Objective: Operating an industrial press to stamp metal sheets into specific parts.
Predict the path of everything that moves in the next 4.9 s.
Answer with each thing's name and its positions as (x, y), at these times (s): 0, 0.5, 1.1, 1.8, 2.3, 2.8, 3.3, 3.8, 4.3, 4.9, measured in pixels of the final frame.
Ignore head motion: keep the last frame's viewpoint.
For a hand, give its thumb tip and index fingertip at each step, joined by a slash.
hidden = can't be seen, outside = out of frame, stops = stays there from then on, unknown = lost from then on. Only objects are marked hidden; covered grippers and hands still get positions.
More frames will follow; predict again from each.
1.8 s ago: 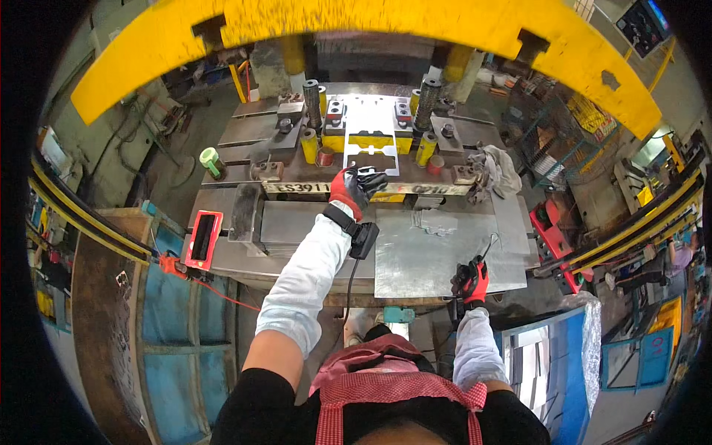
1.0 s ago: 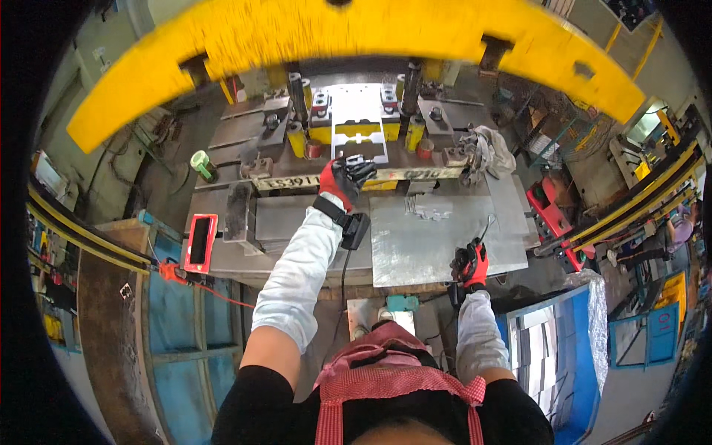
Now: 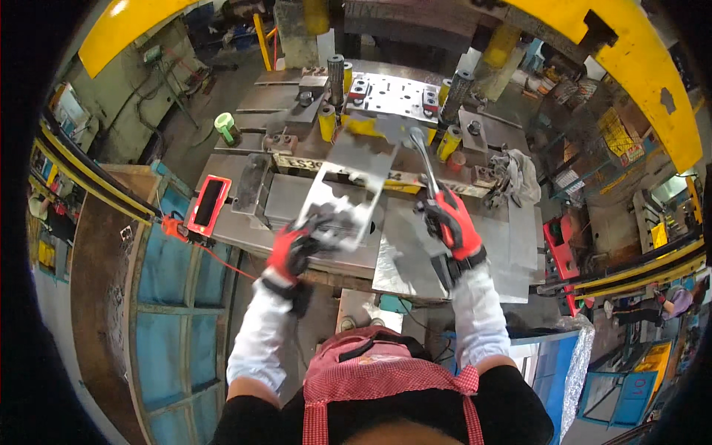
red-handled magnetic pickup tool: (431, 181) (473, 256) (387, 217) (389, 233) (436, 215) (423, 197) (444, 206) (487, 258) stops
metal sheet with cutouts: (350, 184) (103, 285) hidden hidden hidden hidden hidden hidden hidden hidden
rectangular metal sheet: (294, 197) (294, 197) (294, 197) (313, 210) (399, 124) (395, 121) (386, 125) stops
small stamped metal part: (398, 129) (444, 218) (443, 217) (443, 217) hidden hidden hidden hidden hidden hidden
left hand: (316, 234)/(329, 220) (108, 304)/(115, 296) (311, 296)/(321, 289) (312, 249)/(318, 247) (369, 147)/(374, 147) (367, 149)/(378, 151) (371, 150)/(388, 158) stops
right hand: (431, 206)/(426, 188) (475, 269)/(470, 261) (398, 234)/(394, 225) (408, 257)/(407, 253) (438, 248)/(434, 224) (427, 222)/(420, 215) (439, 226)/(433, 220) (476, 263)/(474, 265) stops

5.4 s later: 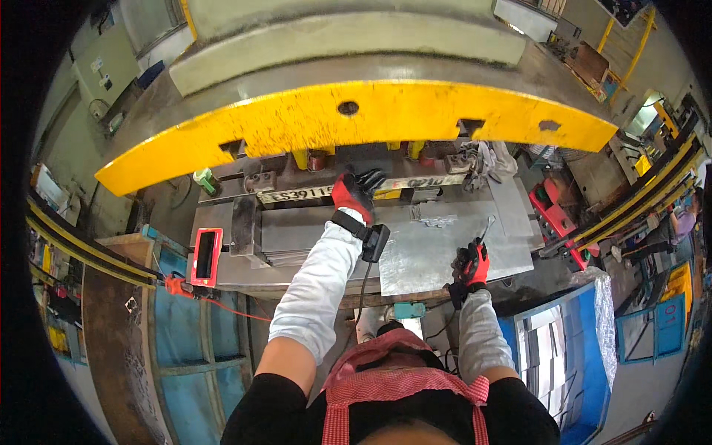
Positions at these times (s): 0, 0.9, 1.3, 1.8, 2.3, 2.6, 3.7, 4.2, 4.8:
red-handled magnetic pickup tool: (483, 237) (410, 165) (418, 135) (460, 239) (486, 242) (486, 246) (486, 245) (486, 244) (444, 192)
rectangular metal sheet: (368, 162) (356, 138) (358, 144) (362, 121) stops
small stamped metal part: hidden (353, 104) (382, 94) (434, 214) stops
left hand: (346, 168)/(365, 165) (344, 171)/(365, 173) (336, 175)/(357, 171) (348, 146)/(365, 146) (321, 261)/(317, 251) (315, 296)/(309, 271) stops
right hand: (473, 245)/(473, 246) (418, 189)/(415, 164) (424, 172)/(420, 155) (460, 251)/(459, 254) (480, 254)/(474, 258) (482, 254)/(477, 253) (478, 255)/(478, 251) (478, 253)/(474, 256) (449, 222)/(446, 202)

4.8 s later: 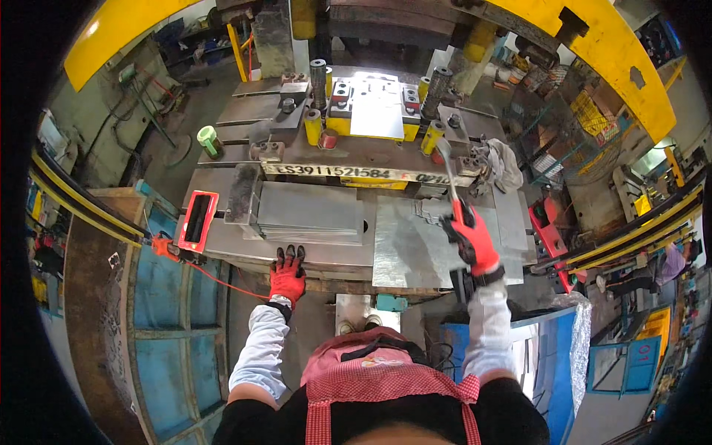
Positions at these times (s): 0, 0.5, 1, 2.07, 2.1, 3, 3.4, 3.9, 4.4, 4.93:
red-handled magnetic pickup tool: (453, 191) (428, 114) (460, 248) (462, 255) (464, 256) (481, 254) stops
rectangular metal sheet: (377, 107) (377, 107) (378, 106) (362, 90) (367, 90) (377, 89) stops
small stamped metal part: (378, 92) (389, 80) (447, 211) (436, 210) stops
left hand: (302, 274)/(300, 251) (350, 233)/(347, 224) (364, 129)/(378, 131) (367, 110)/(376, 119) (362, 111)/(369, 120) (299, 274)/(296, 249) (298, 272)/(295, 248) (296, 274)/(293, 251) (298, 274)/(294, 249) (300, 272)/(297, 246)
right hand: (453, 222)/(453, 202) (428, 142)/(423, 134) (459, 259)/(452, 259) (457, 274)/(458, 266) (455, 275)/(456, 267) (479, 260)/(468, 264) (478, 259)/(469, 265) (475, 260)/(468, 267) (477, 259)/(468, 266) (476, 260)/(469, 259)

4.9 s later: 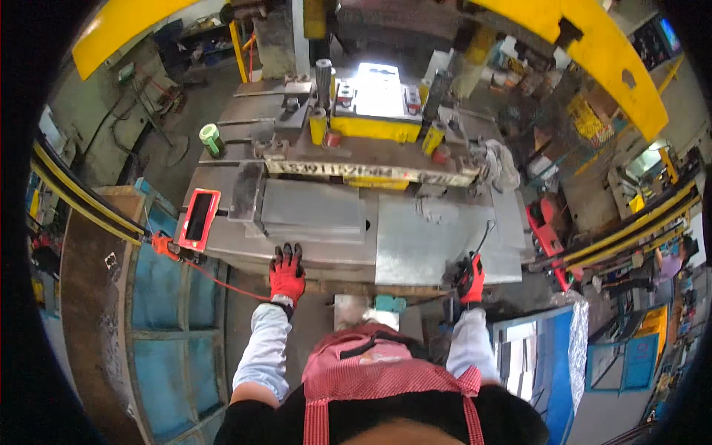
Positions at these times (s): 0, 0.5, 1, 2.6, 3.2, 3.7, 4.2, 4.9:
red-handled magnetic pickup tool: (479, 247) (400, 112) (463, 234) (380, 196) (383, 197) (445, 229) (428, 187) (419, 188)
rectangular metal sheet: (311, 206) (311, 206) (311, 206) (311, 206) (311, 198) (377, 150) (387, 124) (380, 125)
small stamped metal part: (378, 98) (377, 97) (442, 199) hidden hidden hidden hidden hidden
left hand: (301, 271)/(298, 245) (300, 270)/(295, 246) (363, 117)/(377, 136) (293, 295)/(299, 286) (322, 204)/(333, 209) (358, 168)/(366, 161) (367, 132)/(378, 134) (361, 142)/(373, 143)
right hand: (474, 256)/(468, 255) (400, 121)/(398, 123) (461, 253)/(458, 239) (396, 215)/(390, 205) (398, 220)/(395, 208) (456, 262)/(442, 239) (442, 215)/(433, 200) (429, 216)/(422, 200)

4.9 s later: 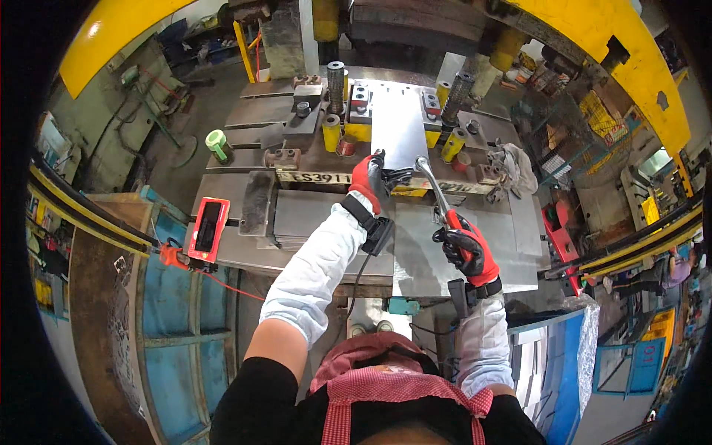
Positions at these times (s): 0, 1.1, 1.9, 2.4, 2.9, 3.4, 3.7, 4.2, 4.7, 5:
red-handled magnetic pickup tool: (442, 202) (436, 202) (437, 201) (433, 205) (433, 205) (429, 205) (438, 197) (482, 219) (506, 263) (506, 263)
right hand: (452, 233)/(444, 214) (445, 246)/(432, 236) (447, 239)/(434, 225) (441, 239)/(433, 219) (441, 241)/(431, 234) (440, 244)/(431, 225) (448, 241)/(442, 221) (471, 253)/(480, 233) (497, 269)/(496, 271) (498, 267)/(495, 271)

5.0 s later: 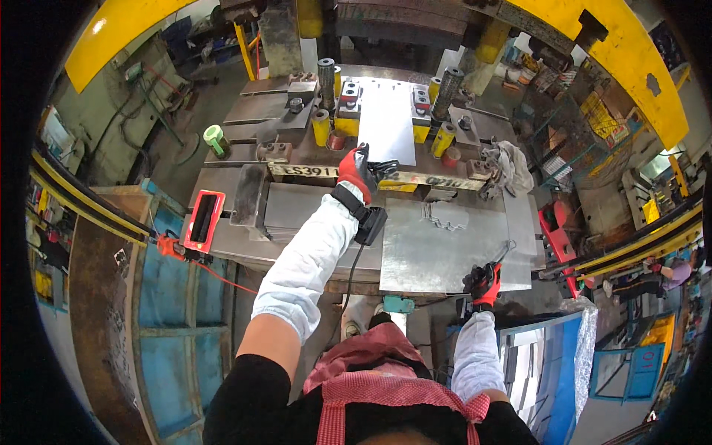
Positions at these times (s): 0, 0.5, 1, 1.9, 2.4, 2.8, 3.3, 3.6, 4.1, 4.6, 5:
red-handled magnetic pickup tool: (498, 261) (498, 260) (500, 260) (465, 180) (414, 118) (475, 229) (487, 219) (416, 109) (486, 189) (510, 253) (497, 269)
rectangular metal sheet: (386, 123) (385, 122) (385, 122) (386, 123) (386, 122) (391, 123) (391, 123) (386, 123) (387, 124) (390, 107) (392, 108)
small stamped metal part: hidden hidden hidden (388, 90) (389, 88) (448, 232) stops
small stamped metal part: hidden hidden hidden hidden hidden hidden (395, 89) (388, 87) (469, 141) (508, 206) (490, 223)
left hand: (364, 143)/(379, 143) (362, 147)/(376, 141) (363, 144)/(381, 140) (362, 146)/(378, 146) (372, 159)/(375, 149) (358, 147)/(370, 148) (360, 148)/(374, 147) (360, 153)/(373, 151) (358, 151)/(372, 153) (365, 121)/(376, 123) (358, 169)/(362, 170)
right hand: (491, 266)/(488, 270) (490, 265)/(488, 266) (490, 266)/(489, 266) (458, 215)/(458, 197) (411, 138)/(406, 131) (464, 262)/(473, 237) (474, 245)/(482, 219) (419, 124)/(411, 126) (484, 222)/(482, 204) (503, 276)/(505, 260) (493, 292)/(492, 280)

